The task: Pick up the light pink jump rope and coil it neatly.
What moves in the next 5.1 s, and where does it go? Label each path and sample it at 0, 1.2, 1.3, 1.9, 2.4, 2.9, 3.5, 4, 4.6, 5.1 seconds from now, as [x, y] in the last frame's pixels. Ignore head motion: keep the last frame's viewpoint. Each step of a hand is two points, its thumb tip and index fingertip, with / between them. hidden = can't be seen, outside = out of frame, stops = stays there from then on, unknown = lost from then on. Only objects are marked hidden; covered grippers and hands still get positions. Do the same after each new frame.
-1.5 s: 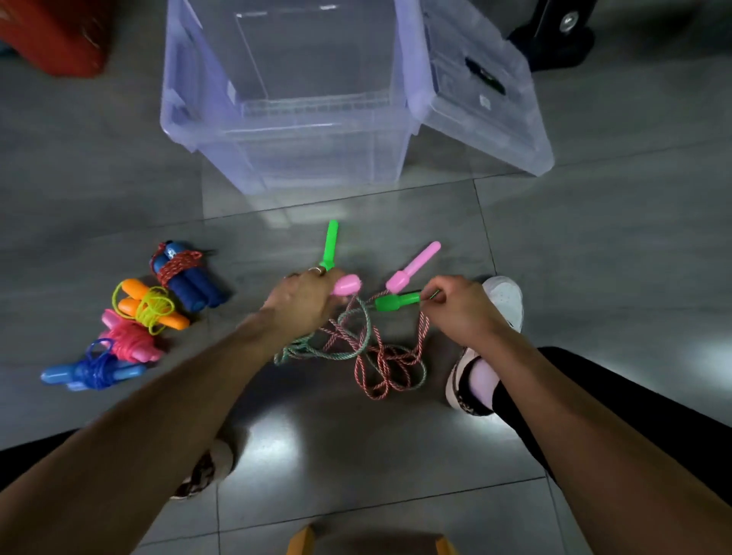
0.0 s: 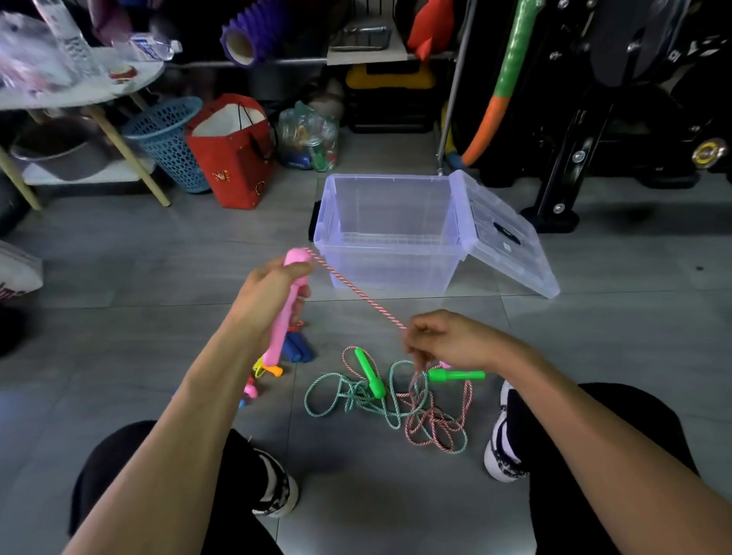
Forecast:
light pink jump rope: [360, 298] [399, 344] [377, 321] [400, 347] [387, 328] [411, 341] [410, 351] [414, 347] [419, 354] [405, 340]
left hand: [315, 267]/[316, 270] [413, 337]/[401, 328] [380, 316]/[374, 304] [404, 336]/[406, 322] [381, 326]/[375, 331] [425, 343]/[410, 343] [425, 337]/[419, 335] [430, 341]/[431, 327] [422, 339]/[424, 324] [376, 337]/[377, 313]
right hand: [402, 336]/[408, 354] [418, 330]/[423, 345] [427, 326]/[433, 342] [422, 334]/[417, 343] [424, 331]/[436, 350] [423, 331]/[432, 349] [426, 327]/[437, 344] [427, 326]/[434, 342] [426, 327]/[439, 343] [438, 322]/[443, 338]

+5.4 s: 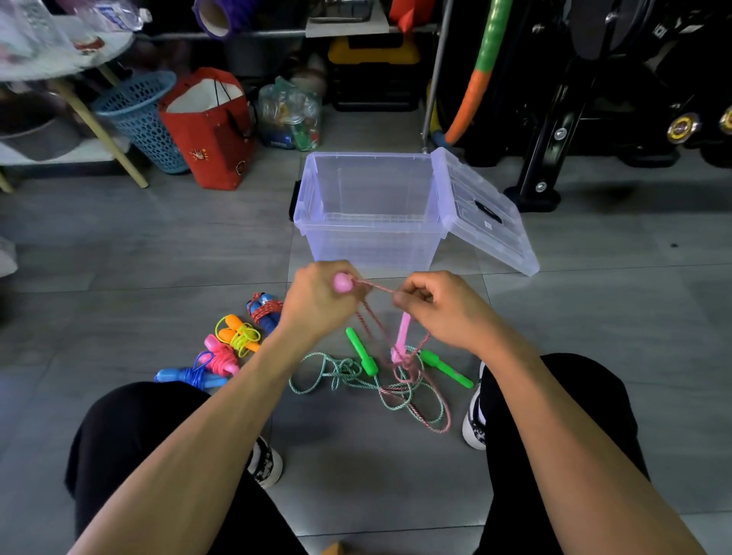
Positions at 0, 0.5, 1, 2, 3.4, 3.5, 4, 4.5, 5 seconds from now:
light pink jump rope: [375, 318] [371, 320] [381, 328] [375, 323] [379, 333] [377, 336] [371, 331] [375, 331] [367, 327]
left hand: [366, 283]/[359, 289] [377, 289]/[370, 296] [394, 309]/[394, 300] [358, 313]/[361, 284] [369, 295]/[363, 300] [322, 308]/[326, 312] [363, 286]/[353, 295] [382, 296]/[373, 302] [391, 290]/[382, 303]
right hand: [392, 294]/[398, 307] [386, 293]/[396, 306] [390, 296]/[396, 310] [409, 290]/[410, 303] [401, 296]/[412, 311] [405, 295]/[418, 312] [400, 296]/[411, 311] stops

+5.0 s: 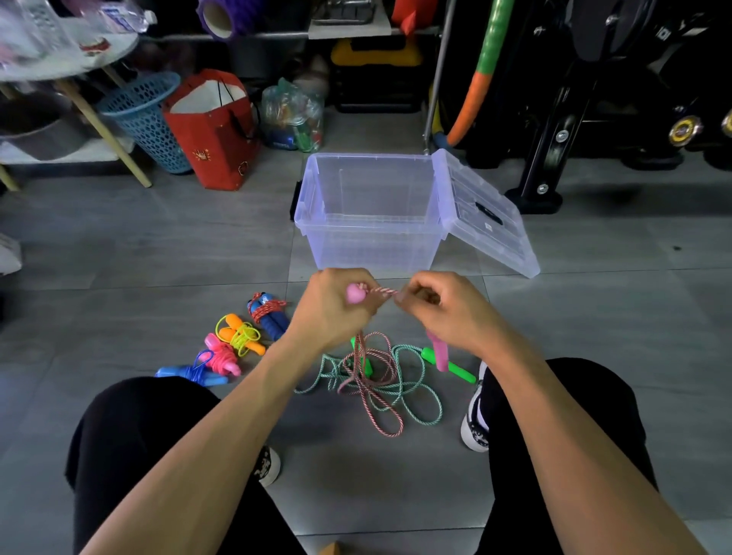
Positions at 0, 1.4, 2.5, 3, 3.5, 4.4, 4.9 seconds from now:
light pink jump rope: [364, 326] [387, 303] [387, 307] [373, 278] [361, 270] [374, 286] [339, 263]
left hand: [387, 290]/[379, 302] [383, 312]/[379, 305] [350, 320]/[338, 309] [352, 305]/[338, 310] [373, 303]/[360, 310] [356, 305]/[341, 307] [334, 301]/[325, 298]
right hand: [397, 295]/[406, 310] [404, 290]/[411, 292] [410, 259]/[401, 290] [427, 255]/[417, 282] [395, 290]/[394, 307] [384, 299]/[375, 308] [392, 295]/[392, 306]

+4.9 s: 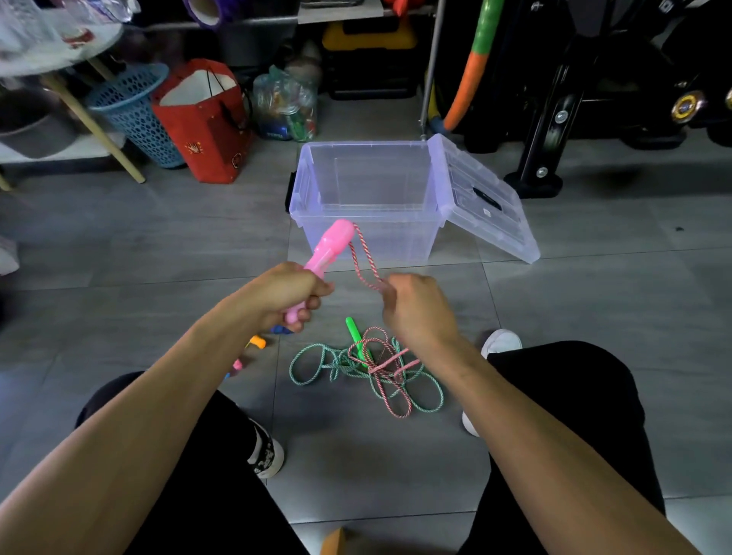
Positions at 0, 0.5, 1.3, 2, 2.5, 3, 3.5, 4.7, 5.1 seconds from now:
light pink jump rope: [334, 254] [338, 295] [373, 343] [356, 299] [383, 324] [344, 278] [391, 337] [387, 278] [380, 268]
left hand: [330, 292]/[321, 290] [305, 314]/[304, 305] [313, 344]/[335, 315] [311, 307]/[320, 287] [337, 335]/[348, 309] [303, 300]/[303, 284] [332, 343]/[351, 316] [371, 308]/[355, 290] [362, 276]/[360, 301]
right hand: [388, 286]/[388, 296] [368, 328]/[366, 327] [363, 299]/[367, 312] [369, 309]/[384, 325] [377, 292]/[387, 305] [358, 314]/[377, 332] [384, 292]/[401, 299] [388, 252]/[389, 290] [417, 239]/[382, 292]

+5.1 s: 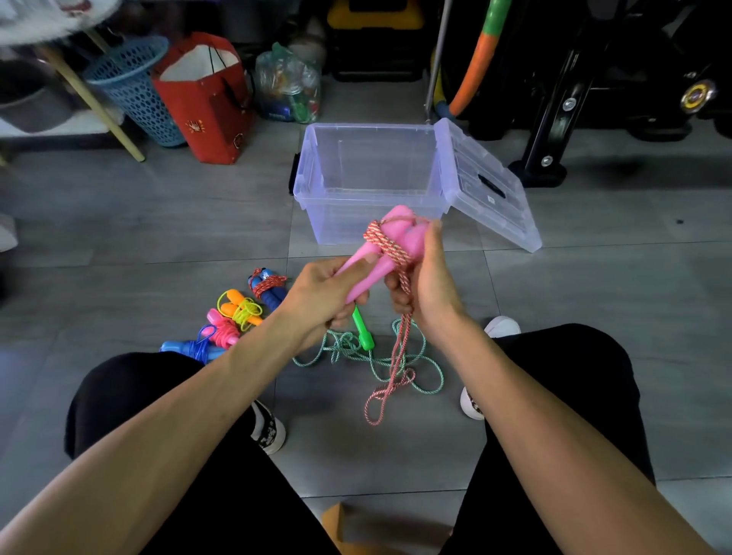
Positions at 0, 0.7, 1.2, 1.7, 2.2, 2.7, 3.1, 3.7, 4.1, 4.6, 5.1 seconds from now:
light pink jump rope: [389, 248] [365, 282] [387, 289] [364, 272] [401, 294] [360, 279] [387, 316] [365, 278] [391, 331] [384, 270] [377, 248]
left hand: [371, 256]/[368, 280] [346, 288]/[332, 289] [370, 301]/[371, 294] [348, 284]/[337, 274] [375, 303]/[383, 294] [333, 295]/[335, 291] [355, 318]/[371, 309] [334, 294]/[335, 296] [352, 324]/[371, 314] [368, 302]/[374, 296] [361, 278]/[366, 255]
right hand: [427, 220]/[390, 271] [383, 279]/[403, 297] [402, 265]/[396, 271] [373, 285]/[381, 304] [414, 269]/[415, 271] [374, 295]/[386, 310] [407, 264]/[414, 269] [394, 303]/[409, 313] [399, 280]/[406, 293] [428, 265]/[422, 268] [401, 270]/[394, 257]

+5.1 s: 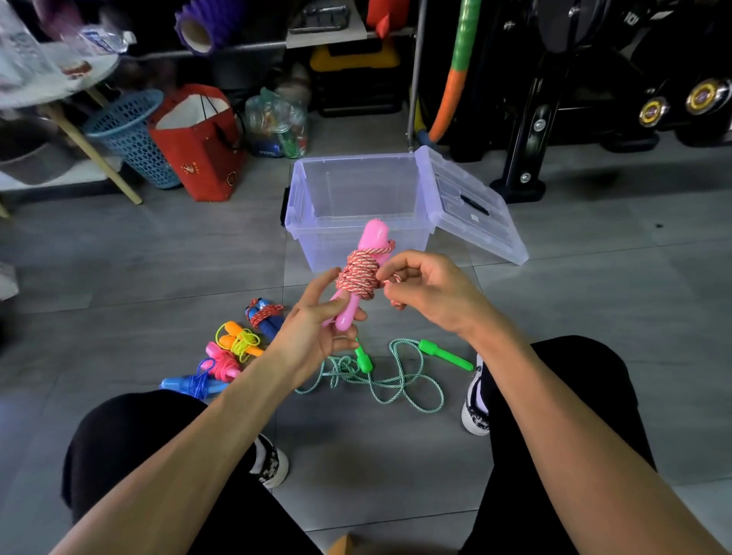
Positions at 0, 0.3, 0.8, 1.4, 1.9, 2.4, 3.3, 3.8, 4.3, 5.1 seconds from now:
light pink jump rope: [361, 272] [350, 285] [332, 264] [327, 265] [319, 265] [326, 272] [327, 266] [340, 271] [309, 270] [313, 277]
left hand: [349, 301]/[352, 279] [362, 318]/[351, 298] [338, 288]/[332, 276] [331, 288]/[322, 281] [321, 290]/[309, 278] [321, 299]/[313, 286] [335, 288]/[324, 275] [343, 302]/[334, 295] [323, 296]/[321, 298] [324, 300]/[319, 299]
right hand: [385, 291]/[377, 280] [374, 305]/[362, 293] [414, 286]/[410, 272] [409, 284]/[413, 290] [408, 289]/[408, 292] [410, 329]/[416, 329] [403, 305]/[423, 317] [367, 312]/[365, 292] [368, 303]/[370, 310] [399, 279]/[391, 266]

